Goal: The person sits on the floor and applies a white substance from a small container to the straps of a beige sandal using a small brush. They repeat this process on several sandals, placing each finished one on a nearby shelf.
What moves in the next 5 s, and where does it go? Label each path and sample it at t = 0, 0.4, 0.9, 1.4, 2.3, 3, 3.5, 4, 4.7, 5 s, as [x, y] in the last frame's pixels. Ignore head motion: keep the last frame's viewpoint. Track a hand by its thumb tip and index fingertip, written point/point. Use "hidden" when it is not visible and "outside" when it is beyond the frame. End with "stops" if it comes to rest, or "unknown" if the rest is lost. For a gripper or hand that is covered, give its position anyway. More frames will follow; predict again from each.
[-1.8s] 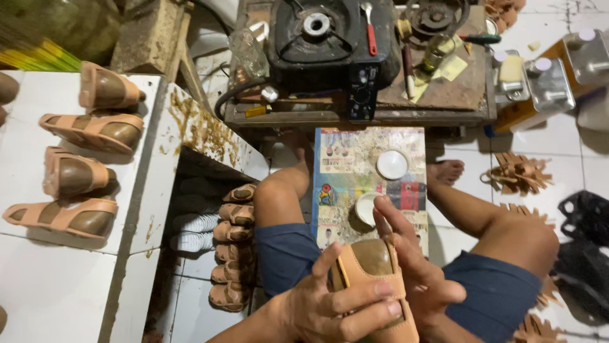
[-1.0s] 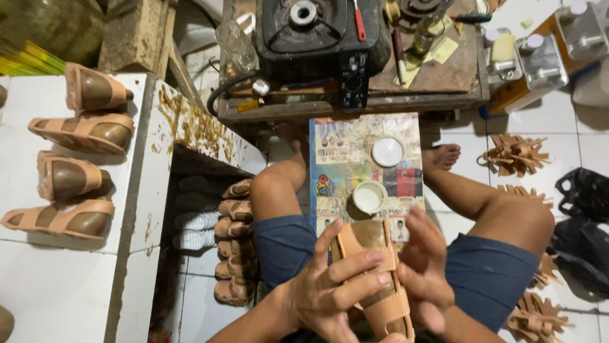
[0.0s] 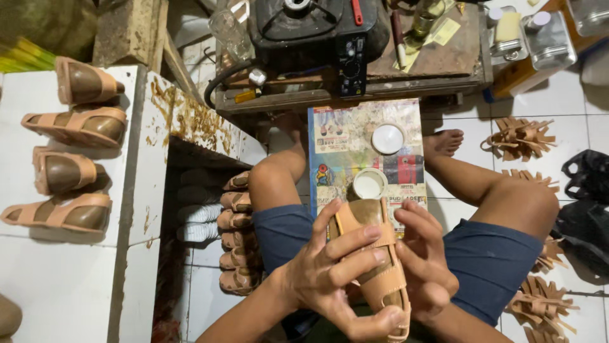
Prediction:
beige strapped sandal on a brown last: [374, 267] [368, 258] [373, 247] [374, 238] [328, 221] [365, 229] [380, 237] [384, 239] [381, 257] [381, 263]
left hand: [396, 303]/[396, 317] [385, 280]/[381, 296] [384, 265]/[386, 274] [380, 256]/[384, 240] [349, 241]/[321, 208] [374, 242]/[361, 205] [378, 258]/[373, 204] [390, 276]/[377, 202] [387, 267]/[389, 214] [385, 255]/[397, 230]
right hand: [438, 287]/[393, 244] [435, 322]/[394, 261] [425, 299]/[399, 252] [437, 315]/[400, 256] [359, 195]/[362, 172] [408, 261]/[381, 225] [407, 248]/[388, 213] [425, 259]/[394, 217] [426, 259]/[396, 219] [430, 266]/[403, 220]

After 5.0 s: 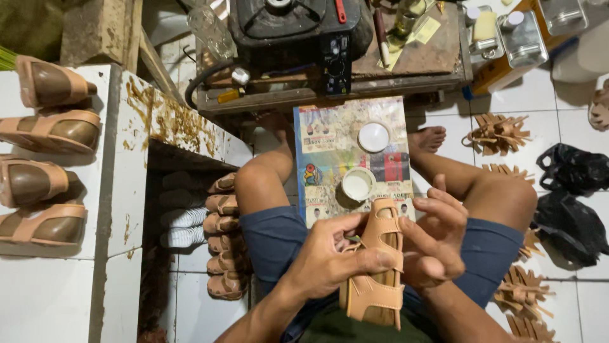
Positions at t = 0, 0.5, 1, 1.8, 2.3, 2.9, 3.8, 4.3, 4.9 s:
beige strapped sandal on a brown last: [377, 262] [377, 248] [372, 240] [367, 235] [369, 236] [376, 247] [372, 252] [376, 257] [381, 272]
left hand: [381, 255]/[391, 228] [378, 232]/[386, 216] [372, 221]/[382, 209] [364, 213]/[373, 209] [365, 211]/[377, 213] [370, 214]/[394, 220] [374, 246]/[379, 216] [376, 250]/[381, 217] [388, 269]/[394, 235]
right hand: [425, 263]/[396, 218] [449, 294]/[401, 245] [450, 316]/[406, 255] [423, 318]/[391, 259] [429, 300]/[390, 248] [424, 332]/[388, 272] [433, 333]/[392, 262] [438, 336]/[399, 268] [458, 323]/[406, 265]

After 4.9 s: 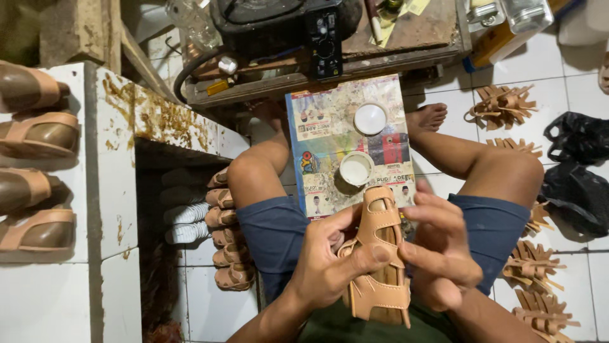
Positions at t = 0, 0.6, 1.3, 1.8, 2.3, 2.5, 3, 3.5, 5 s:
beige strapped sandal on a brown last: [378, 255] [382, 267] [388, 265] [401, 253] [402, 252] [410, 255] [402, 253] [409, 259] [295, 222]
left hand: [383, 252]/[390, 217] [388, 264]/[397, 229] [403, 290]/[393, 224] [413, 300]/[395, 214] [400, 288]/[394, 212] [395, 284]/[406, 217] [387, 269]/[399, 219] [391, 277]/[403, 222] [249, 209]/[296, 190]
right hand: [461, 304]/[404, 247] [449, 306]/[404, 242] [482, 305]/[425, 236] [486, 303]/[428, 242] [491, 313]/[433, 246] [474, 295]/[428, 246] [504, 313]/[446, 248] [471, 315]/[426, 258] [355, 190]/[357, 163]

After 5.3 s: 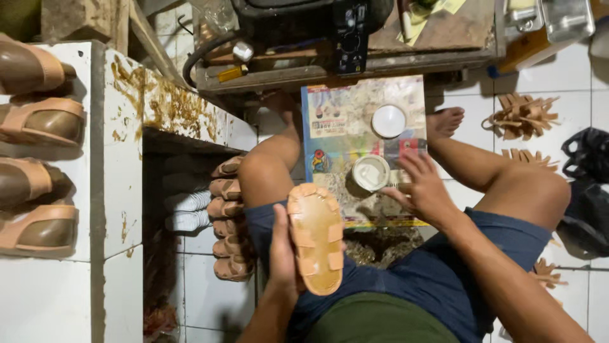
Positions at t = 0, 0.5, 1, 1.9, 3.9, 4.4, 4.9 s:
beige strapped sandal on a brown last: [316, 238] [361, 235] [353, 225] [143, 226] [51, 287] stops
left hand: [274, 208]/[328, 204] [334, 198]/[374, 202] [317, 199]/[359, 197] [285, 217]/[292, 200] unknown
right hand: [380, 194]/[394, 187] [389, 318]/[369, 248] outside/[350, 247] [97, 322]/outside [403, 216]/[425, 182] [386, 209]/[396, 146] [376, 183]/[383, 139]

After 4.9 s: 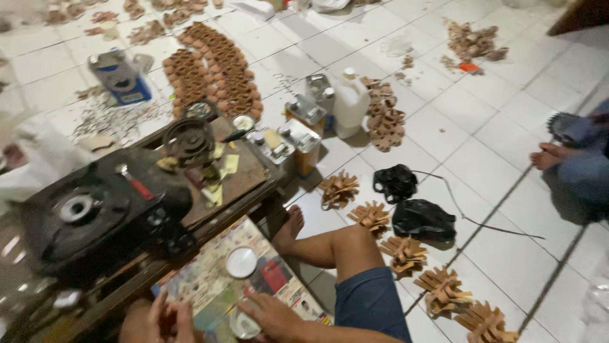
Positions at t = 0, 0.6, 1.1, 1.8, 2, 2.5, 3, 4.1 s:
left hand: [178, 290]/[156, 278] outside outside outside outside outside outside outside
right hand: [244, 327]/[220, 292] outside/[199, 305] [249, 328]/[240, 305] [233, 325]/[240, 319] [254, 340]/[216, 338] outside outside outside

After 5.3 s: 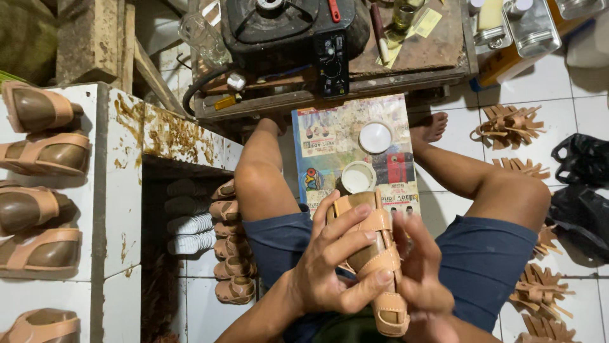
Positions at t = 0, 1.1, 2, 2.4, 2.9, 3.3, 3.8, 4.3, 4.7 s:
beige strapped sandal on a brown last: [373, 261] [364, 231] [305, 221] [360, 227] [375, 238] [376, 239] [378, 246] [376, 257] [385, 261]
left hand: [386, 276]/[387, 281] [381, 251]/[377, 233] [327, 243]/[288, 206] [372, 244]/[355, 206] [381, 264]/[367, 201] [387, 278]/[377, 203] [390, 275]/[389, 212] [389, 262]/[393, 230] [389, 252]/[397, 233]
right hand: [441, 324]/[402, 280] [434, 309]/[395, 253] [356, 201]/[361, 190] [406, 273]/[382, 234] [426, 264]/[388, 220] [420, 263]/[391, 223] [425, 262]/[394, 219] [424, 258]/[398, 222] [445, 277]/[409, 234]

